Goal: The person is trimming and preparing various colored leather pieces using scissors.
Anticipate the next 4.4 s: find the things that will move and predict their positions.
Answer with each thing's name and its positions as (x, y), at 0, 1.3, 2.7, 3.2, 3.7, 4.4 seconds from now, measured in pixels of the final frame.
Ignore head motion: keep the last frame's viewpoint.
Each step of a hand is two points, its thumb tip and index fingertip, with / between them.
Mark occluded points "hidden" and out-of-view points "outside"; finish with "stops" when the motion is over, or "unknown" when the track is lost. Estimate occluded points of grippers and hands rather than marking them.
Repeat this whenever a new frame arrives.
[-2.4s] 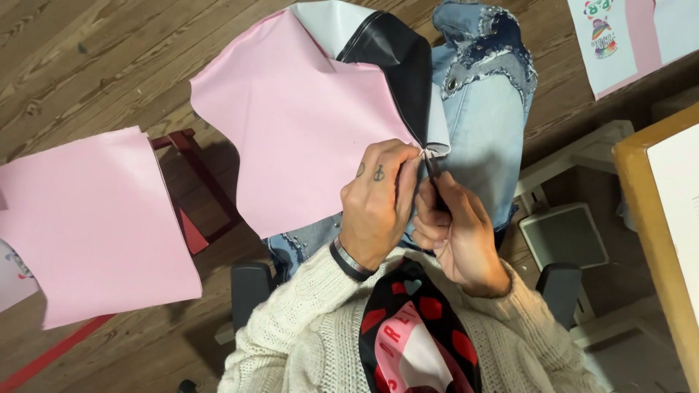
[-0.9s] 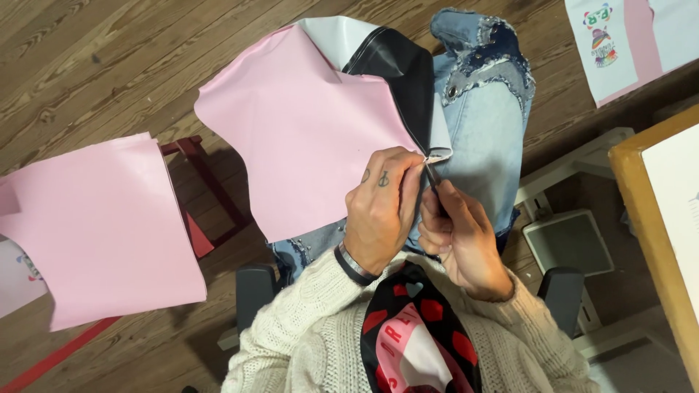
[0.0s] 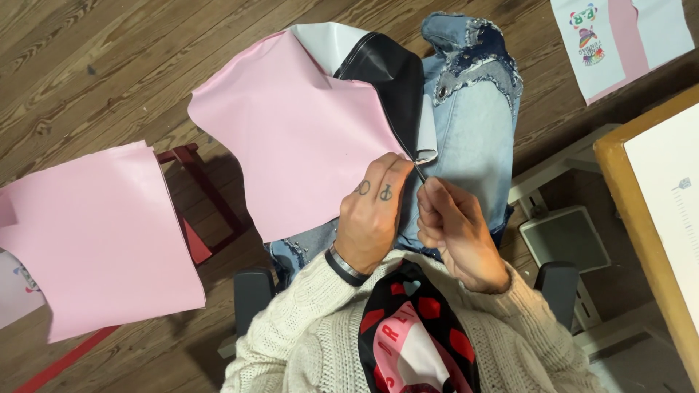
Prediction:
pink, black and white stitched leather piece: (322, 122) (210, 88) (327, 364) (307, 258) (298, 313) (289, 337)
blue-handled thread snips: (423, 179) hidden (519, 324) (496, 256) (428, 312) (410, 311)
left hand: (405, 175)/(412, 160) (244, 4)/outside outside (389, 267)/(388, 257) (389, 309)/(391, 305) (381, 333)/(382, 327)

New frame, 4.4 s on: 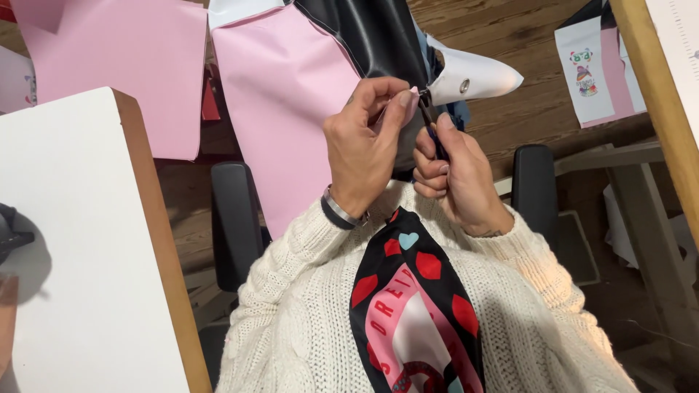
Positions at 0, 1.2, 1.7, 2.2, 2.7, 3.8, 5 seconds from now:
pink, black and white stitched leather piece: (322, 74) (329, 73) (328, 66) (328, 70) (324, 57) stops
blue-handled thread snips: (431, 126) (431, 124) (432, 114) (464, 127) (437, 143) (448, 132) (425, 128)
left hand: (406, 96)/(408, 89) (406, 98)/(408, 91) (410, 102)/(412, 97) (412, 123)/(418, 115) (406, 127)/(406, 125) (402, 94)/(412, 93) (409, 110)/(418, 107)
right hand: (448, 113)/(431, 153) (449, 111)/(431, 154) (447, 100)/(431, 142) (434, 136)/(446, 86) (437, 132)/(440, 124) (472, 123)/(447, 133) (438, 116)/(429, 146)

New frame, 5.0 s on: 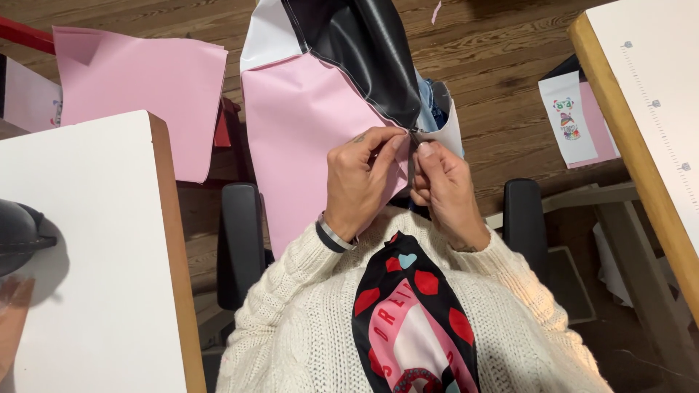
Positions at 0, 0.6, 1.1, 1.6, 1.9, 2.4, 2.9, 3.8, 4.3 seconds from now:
pink, black and white stitched leather piece: (333, 93) (331, 93) (328, 94) (335, 91) (334, 90) (332, 90) (357, 97) (343, 57) (337, 81)
blue-handled thread snips: (415, 155) (414, 150) (450, 142) (456, 118) (465, 106) (436, 134) (428, 8) (419, 86) (441, 101)
left hand: (400, 138)/(408, 135) (392, 137)/(401, 139) (401, 145)/(408, 146) (384, 141)/(389, 144) (375, 131)/(368, 127) (437, 152)/(385, 109) (369, 8)/outside (325, 94)/(331, 91) (385, 116)/(380, 100)
right hand: (426, 145)/(419, 172) (425, 150)/(411, 170) (414, 155)/(425, 122) (453, 107)/(447, 106) (463, 105)/(463, 93) (433, 128)/(435, 114) (426, 8)/outside (438, 45)/(446, 46) (442, 114)/(446, 100)

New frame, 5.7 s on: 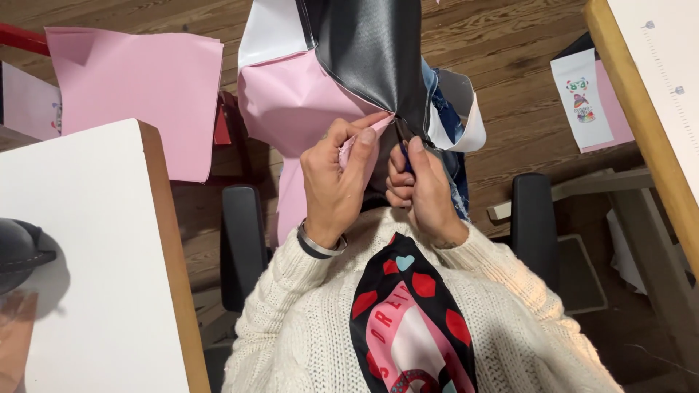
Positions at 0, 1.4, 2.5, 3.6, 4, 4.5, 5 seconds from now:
pink, black and white stitched leather piece: (333, 87) (344, 95) (340, 93) (343, 95) (344, 107) (367, 99) (384, 61)
blue-handled thread snips: (404, 147) (412, 141) (430, 161) (439, 156) (482, 173) (561, 65) (553, 87)
left hand: (373, 132)/(377, 147) (373, 138)/(367, 162) (371, 144)/(368, 165) (392, 164)/(383, 184) (403, 173)/(390, 190) (270, 114)/(272, 121) (411, 116)/(327, 45)
right hand: (420, 135)/(399, 168) (424, 144)/(410, 172) (442, 163)/(427, 198) (455, 146)/(459, 191) (449, 187)/(474, 138) (535, 67)/(529, 67) (501, 80)/(575, 103)

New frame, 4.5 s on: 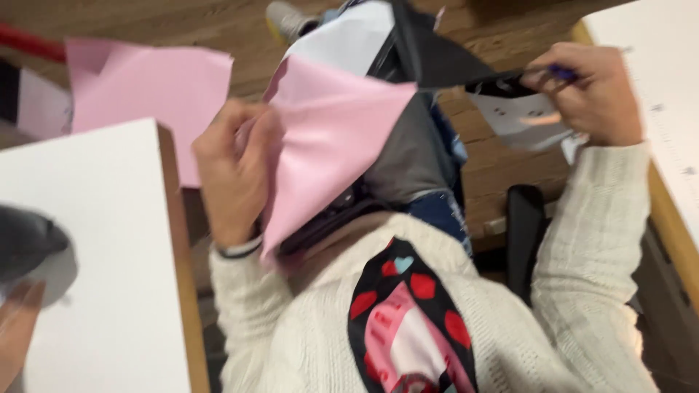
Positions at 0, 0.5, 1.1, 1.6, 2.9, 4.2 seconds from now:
pink, black and white stitched leather piece: (366, 104) (381, 66) (385, 26) (322, 104) (335, 134) (370, 100)
blue-handled thread snips: (552, 74) (539, 91) (578, 152) (485, 168) (407, 148) (537, 119)
left hand: (274, 115)/(275, 122) (406, 117)/(328, 51) (361, 31)/(361, 14) (370, 121)/(363, 115) (391, 164)/(397, 159) (345, 113)/(328, 93)
right hand: (527, 76)/(521, 76) (491, 84)/(560, 106) (579, 92)/(604, 102) (490, 159)/(471, 173) (420, 148)/(412, 183) (520, 121)/(523, 120)

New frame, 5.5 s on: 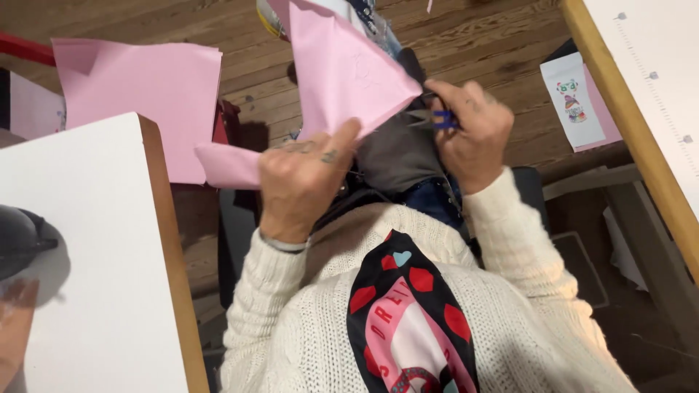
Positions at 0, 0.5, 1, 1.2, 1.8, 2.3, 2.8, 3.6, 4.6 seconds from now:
pink, black and white stitched leather piece: (360, 93) (377, 77) (378, 157) (384, 159) (367, 153) (370, 147) (369, 154) (382, 154) (333, 158)
blue-handled thread snips: (435, 118) (452, 111) (448, 137) (457, 132) (407, 168) (406, 166) (407, 168) (408, 174) (427, 181)
left hand: (355, 141)/(356, 128) (391, 105)/(399, 92) (396, 119)/(396, 105) (389, 124)/(384, 117) (383, 130)/(380, 124) (386, 139)/(383, 129) (382, 146)/(385, 127) (389, 148)/(394, 132) (395, 161)/(402, 157)
right hand: (434, 104)/(428, 87) (441, 102)/(445, 88) (435, 112)/(451, 108) (443, 125)/(435, 105) (422, 159)/(400, 183) (421, 157)/(400, 177) (420, 164)/(399, 181) (417, 168)/(409, 190) (408, 169)/(402, 157)

